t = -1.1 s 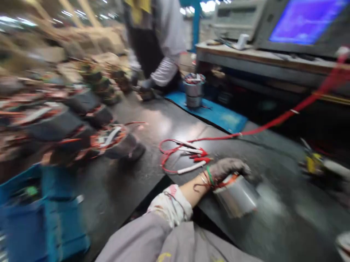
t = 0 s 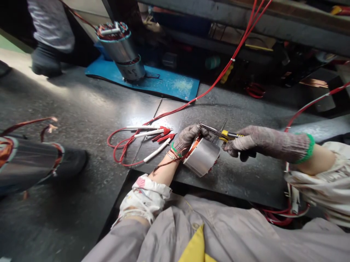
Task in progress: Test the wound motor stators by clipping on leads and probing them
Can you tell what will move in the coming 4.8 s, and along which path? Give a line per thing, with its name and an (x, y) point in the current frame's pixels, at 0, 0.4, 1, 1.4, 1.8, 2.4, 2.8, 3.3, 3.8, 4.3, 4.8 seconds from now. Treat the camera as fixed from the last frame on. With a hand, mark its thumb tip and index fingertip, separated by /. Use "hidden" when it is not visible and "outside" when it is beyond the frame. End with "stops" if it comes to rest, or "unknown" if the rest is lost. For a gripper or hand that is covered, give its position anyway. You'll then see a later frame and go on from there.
wound motor stator: (201, 156) (201, 158) (201, 157) (201, 164) (208, 170) (217, 169) (217, 168) (214, 169) (216, 171) (212, 174) (209, 171)
yellow-handled needle-nose pliers: (223, 135) (222, 136) (225, 138) (226, 152) (257, 181) (253, 185) (246, 181) (251, 183) (248, 183) (259, 174) (260, 166)
left hand: (200, 125)/(203, 134) (200, 126)/(204, 137) (204, 126)/(204, 137) (205, 134)/(204, 144) (236, 163)/(226, 168) (208, 160)/(210, 146) (214, 161)/(216, 143) (215, 160)/(217, 142) (216, 158)/(222, 148) (208, 165)/(212, 158) (200, 179)/(206, 181)
right hand: (229, 149)/(233, 155) (226, 149)/(227, 151) (227, 149)/(222, 145) (224, 162)/(224, 163) (252, 197)/(248, 193) (244, 195)/(243, 198) (239, 191)/(235, 194) (242, 195)/(236, 194) (240, 197)/(233, 194) (250, 183)/(247, 181) (220, 168)/(219, 164)

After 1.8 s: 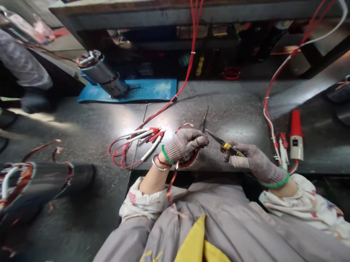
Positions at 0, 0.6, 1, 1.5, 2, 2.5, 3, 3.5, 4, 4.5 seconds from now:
wound motor stator: (187, 149) (199, 148) (199, 148) (199, 150) (200, 151) (198, 154) (193, 152) (195, 139) (197, 139) (192, 141)
yellow-handled needle-nose pliers: (227, 146) (235, 154) (228, 153) (232, 153) (228, 153) (242, 145) (240, 138) stops
left hand: (209, 138)/(206, 145) (188, 142)/(190, 131) (196, 143)/(196, 127) (199, 142)/(198, 127) (198, 140)/(203, 130) (194, 148)/(196, 142) (187, 161)/(191, 160) (173, 158)/(172, 154) (206, 142)/(209, 136) (175, 143)/(167, 129)
right hand: (226, 161)/(226, 160) (230, 165)/(230, 169) (224, 163)/(224, 167) (227, 165)/(224, 167) (224, 166)/(220, 167) (237, 155)/(236, 155) (204, 148)/(205, 145) (205, 152)/(207, 159) (200, 159)/(199, 160) (237, 150)/(241, 143)

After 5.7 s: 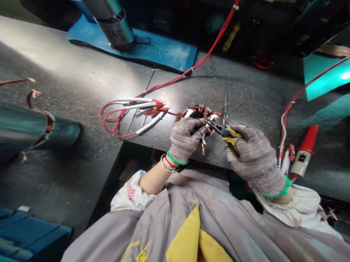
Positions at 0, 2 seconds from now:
yellow-handled needle-nose pliers: (226, 133) (252, 111)
left hand: (207, 127)/(205, 124) (180, 90)/(182, 84)
right hand: (229, 148)/(228, 144) (255, 97)/(260, 98)

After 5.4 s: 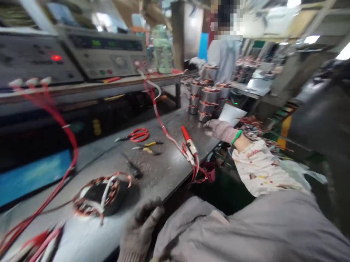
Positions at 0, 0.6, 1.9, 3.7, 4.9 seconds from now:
bunch of red alligator clip leads: (36, 244) (36, 244) (36, 244) outside (108, 235)
left hand: (160, 205)/(157, 204) (67, 244)/(73, 233) (75, 229)/(77, 218) outside (99, 236)/(99, 235)

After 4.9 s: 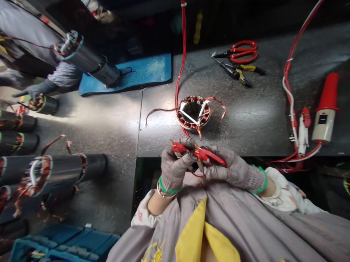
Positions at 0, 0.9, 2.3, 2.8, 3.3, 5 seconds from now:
bunch of red alligator clip leads: (196, 154) (199, 134) (198, 132) (196, 143) (178, 166) hidden
left hand: (195, 154)/(189, 148) (158, 119)/(160, 120) (155, 119)/(164, 125) (194, 143)/(193, 143) (203, 176)/(202, 163) unknown
right hand: (206, 177)/(195, 154) (235, 124)/(231, 124) (223, 117)/(223, 124) (213, 132)/(219, 120) (203, 170)/(201, 152) unknown

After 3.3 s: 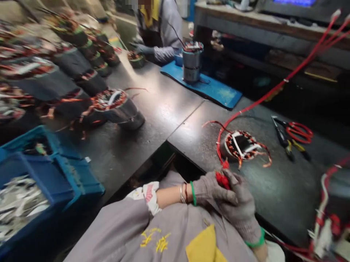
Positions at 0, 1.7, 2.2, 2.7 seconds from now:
bunch of red alligator clip leads: (223, 178) hidden hidden (231, 91)

